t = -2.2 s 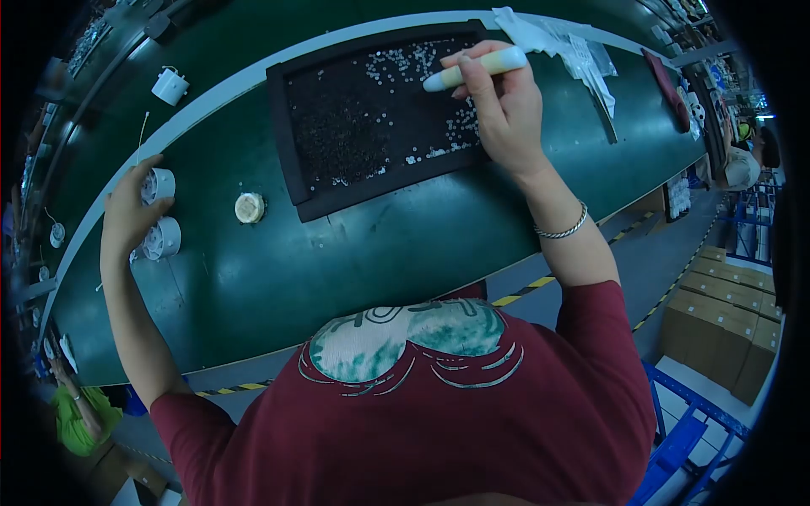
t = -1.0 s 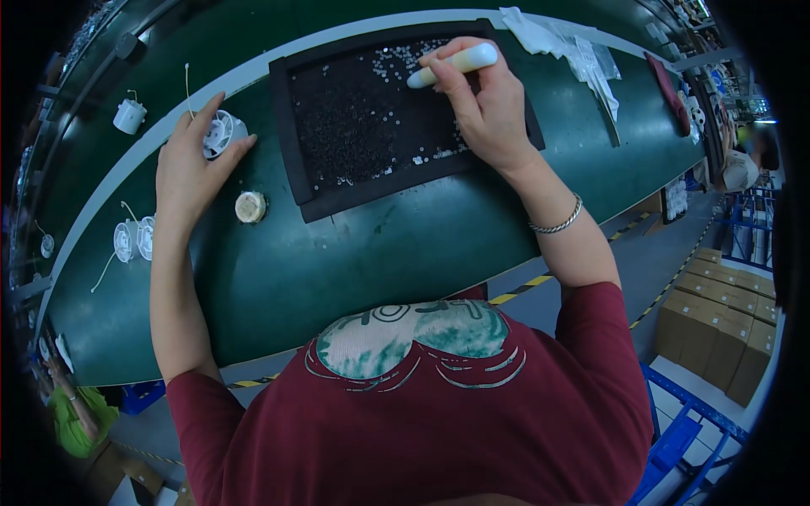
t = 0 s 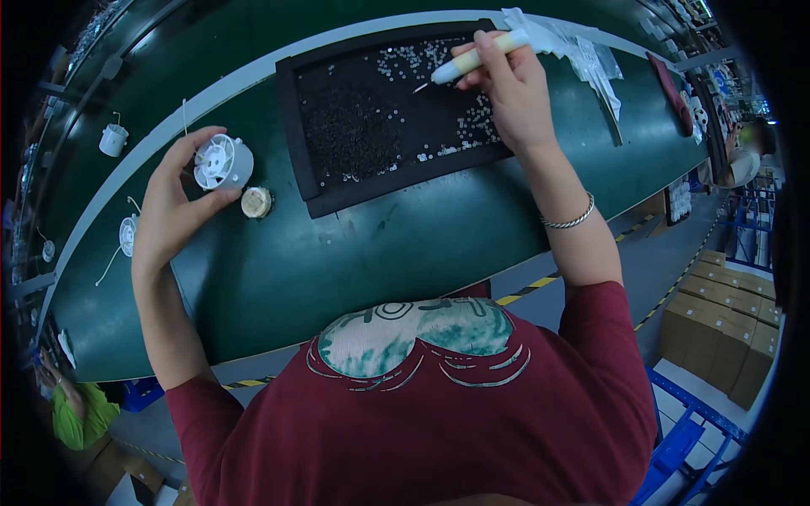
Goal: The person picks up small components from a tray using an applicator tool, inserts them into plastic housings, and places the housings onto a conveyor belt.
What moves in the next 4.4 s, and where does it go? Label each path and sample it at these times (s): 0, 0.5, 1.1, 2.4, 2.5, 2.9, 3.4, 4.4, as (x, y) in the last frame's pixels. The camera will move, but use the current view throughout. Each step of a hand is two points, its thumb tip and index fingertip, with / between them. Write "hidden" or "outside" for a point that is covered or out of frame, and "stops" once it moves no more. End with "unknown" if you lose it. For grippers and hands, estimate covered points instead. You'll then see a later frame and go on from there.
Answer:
pale yellow and white applicator tool: (478, 57) (318, 118) (205, 185) (523, 76) (518, 75) (514, 75) (504, 86) (340, 112)
white round plastic housing with wire: (223, 162) (251, 193) (237, 210) (77, 182) stops
white round plastic housing with wire: hidden hidden (191, 40) (245, 99) (247, 125) (242, 130) (236, 132) (244, 201)
left hand: (228, 197)/(222, 135) (268, 220)/(249, 167) (270, 224)/(249, 180) (246, 127)/(240, 72) (250, 148)/(238, 97) (252, 149)/(236, 101) (247, 160)/(230, 104) (281, 213)/(263, 152)
right hand: (484, 37)/(468, 41) (301, 127)/(302, 106) (201, 213)/(192, 183) (505, 69)/(515, 64) (501, 69)/(511, 65) (499, 70)/(506, 62) (493, 82)/(494, 70) (329, 108)/(324, 97)

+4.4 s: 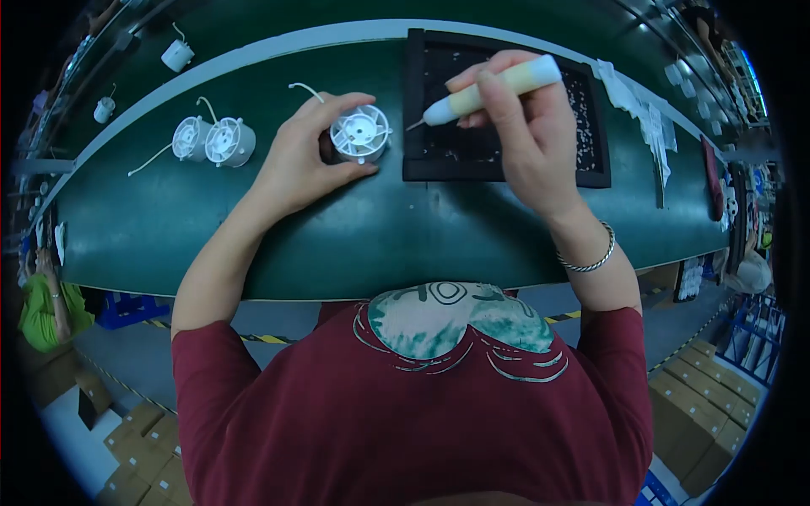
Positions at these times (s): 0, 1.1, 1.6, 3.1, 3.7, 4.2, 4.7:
pale yellow and white applicator tool: (491, 91) (610, 104) (645, 134) (604, 113) (606, 109) (617, 109) (569, 94)
white round plastic housing with wire: (359, 133) outside hidden (207, 28) stops
white round plastic housing with wire: hidden outside outside (459, 75) (481, 74) (506, 73) (482, 120)
left hand: (365, 166)/(372, 101) (353, 18)/outside outside (377, 116)/(384, 61) (391, 112)/(398, 61) (406, 109)/(407, 55) (440, 157)/(451, 105)
right hand: (488, 83)/(478, 73) (594, 96)/(600, 85) (633, 128)/(644, 119) (597, 106)/(600, 101) (598, 101)/(603, 99) (623, 99)/(612, 96) (573, 88)/(559, 78)

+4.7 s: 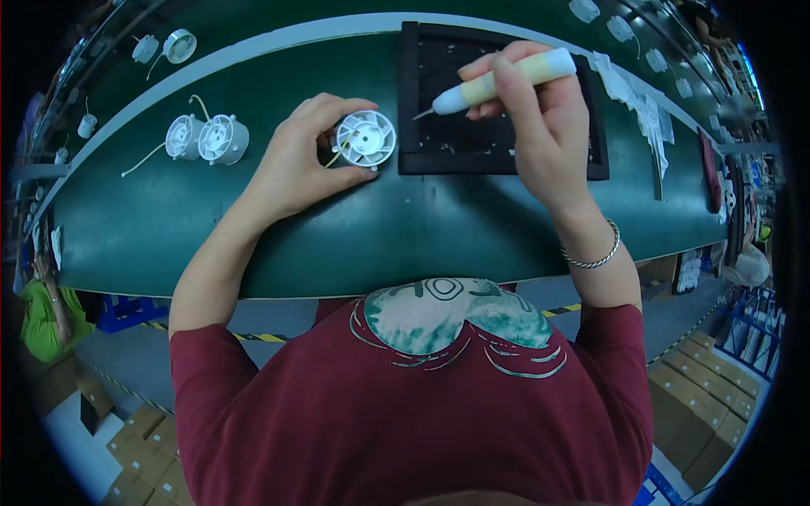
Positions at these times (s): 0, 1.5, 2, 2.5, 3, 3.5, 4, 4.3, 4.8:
pale yellow and white applicator tool: (502, 82) (601, 114) (601, 98) (585, 103) (589, 116) (572, 116) (488, 79) (323, 98) (258, 120)
white round plastic housing with wire: (366, 138) outside stops
white round plastic housing with wire: (223, 139) (223, 139) (209, 138) (318, 77) (324, 75) (321, 76) (296, 147) (277, 152) (260, 156)
left hand: (363, 173)/(371, 112) (297, 14)/outside (183, 170)/(187, 116) (296, 112)/(299, 55) (311, 105)/(302, 55) (306, 107)/(300, 59) (315, 176)/(315, 117) (312, 177)/(309, 119) (305, 172)/(302, 118)
right hand: (505, 73)/(489, 62) (592, 105)/(595, 94) (596, 88)/(596, 82) (576, 93)/(580, 87) (583, 106)/(585, 97) (565, 108)/(567, 101) (503, 63)/(481, 61) (291, 119)/(303, 92) (256, 143)/(253, 115)

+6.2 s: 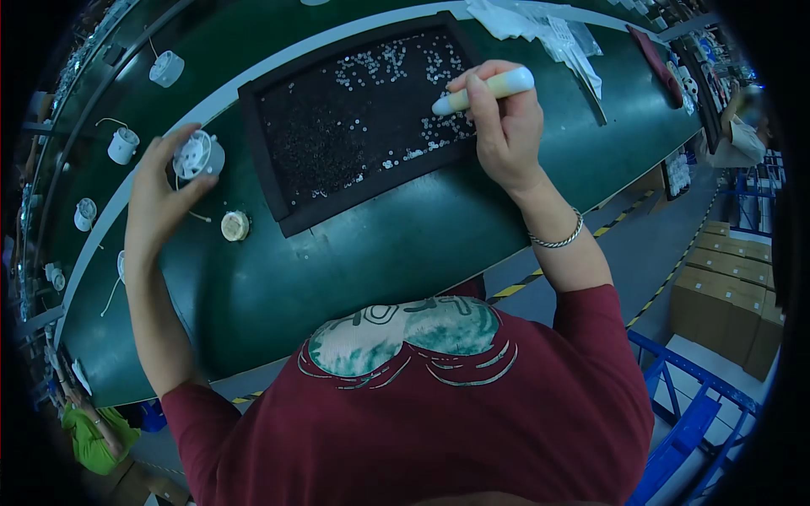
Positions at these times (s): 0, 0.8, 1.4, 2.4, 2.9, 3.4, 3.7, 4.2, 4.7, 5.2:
pale yellow and white applicator tool: (482, 91) (490, 89) (481, 102) (510, 85) (501, 84) (490, 91) (486, 91) (494, 92) (488, 90) (488, 87)
white round plastic housing with wire: (199, 157) (217, 165) (202, 170) (202, 170) (202, 170) (202, 170) (202, 170) (209, 164) (203, 165) (202, 168)
left hand: (205, 183)/(197, 126) (232, 184)/(212, 139) (218, 192)/(191, 140) (391, 137)/(380, 131) (302, 132)/(271, 144) (208, 162)/(202, 137) (214, 163)/(208, 135) (221, 175)/(201, 134) (216, 178)/(193, 141) (217, 182)/(194, 144)
right hand: (466, 82)/(471, 75) (475, 81)/(476, 74) (465, 96)/(469, 84) (506, 77)/(502, 69) (499, 73)/(495, 66) (479, 81)/(478, 74) (475, 81)/(475, 75) (480, 82)/(483, 76) (474, 80)/(476, 75) (473, 76)/(476, 71)

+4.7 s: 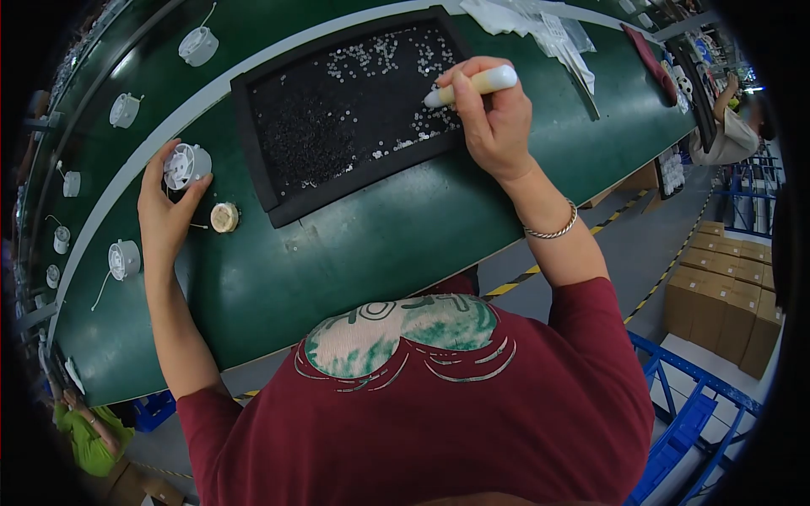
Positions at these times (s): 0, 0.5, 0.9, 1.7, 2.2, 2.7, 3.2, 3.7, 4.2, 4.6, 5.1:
pale yellow and white applicator tool: (470, 86) (470, 83) (451, 68) (165, 223) (167, 163) (503, 50) (506, 55) (491, 61) (487, 62) (492, 53) (503, 57)
white round plastic housing with wire: (187, 166) (187, 168) (198, 228) (206, 234) (174, 196) outside stops
white round plastic housing with wire: (124, 110) (124, 110) (124, 110) (124, 110) (124, 110) (124, 110) (115, 107) (204, 130) (204, 133) (211, 127) (220, 118)
left hand: (201, 178)/(179, 142) (202, 183)/(180, 144) (221, 247)/(197, 192) (230, 246)/(200, 197) (196, 218)/(171, 165) (117, 116)/(105, 75) (120, 118)/(99, 89) (224, 142)/(198, 111) (228, 142)/(199, 111) (287, 123)/(267, 63) (396, 137)/(395, 88)
right hand: (455, 76)/(457, 71) (454, 72)/(459, 68) (466, 38)/(449, 48) (163, 250)/(156, 222) (155, 207)/(154, 181) (484, 49)/(479, 35) (499, 45)/(493, 44) (472, 56)/(476, 52) (467, 58)/(472, 53) (486, 48)/(480, 38) (496, 51)/(488, 43)

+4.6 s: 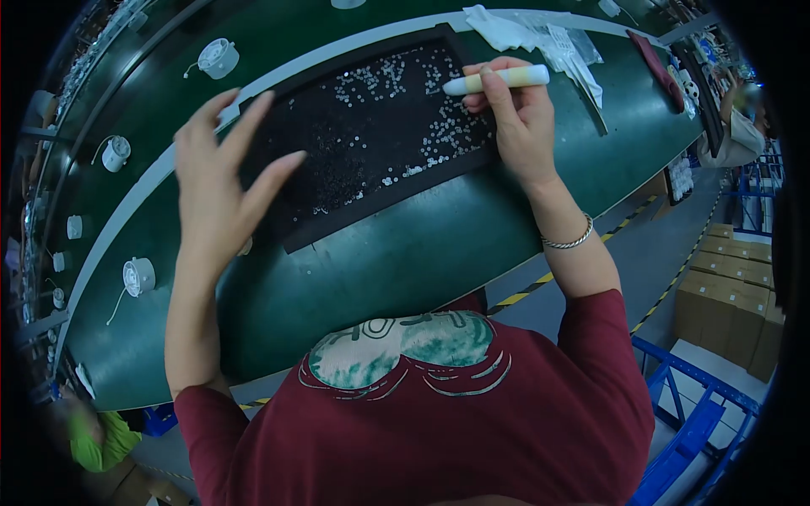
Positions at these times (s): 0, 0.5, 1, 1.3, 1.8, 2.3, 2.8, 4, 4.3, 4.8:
pale yellow and white applicator tool: (495, 80) (505, 83) (517, 91) (528, 86) (491, 65) (461, 71) (480, 71) (456, 56) (320, 111) (284, 162)
white round plastic housing with wire: (215, 165) (224, 157) (224, 157) (224, 157) (224, 157) (224, 157) (224, 157) (298, 176) (299, 175) (292, 185)
left hand: (290, 159)/(266, 99) (399, 169)/(397, 119) (422, 121)/(413, 110) (358, 109)/(364, 91) (384, 134)/(395, 119) (373, 158)/(378, 145) (256, 137)/(245, 94) (318, 201)/(285, 152) (322, 197)/(291, 153) (315, 205)/(288, 160)
right hand: (489, 75)/(482, 64) (499, 78)/(490, 68) (523, 87)/(507, 73) (530, 81)/(515, 69) (474, 68)/(467, 54) (444, 76)/(441, 65) (460, 72)/(459, 62) (454, 49)/(434, 50) (299, 141)/(298, 120) (273, 188)/(262, 152)

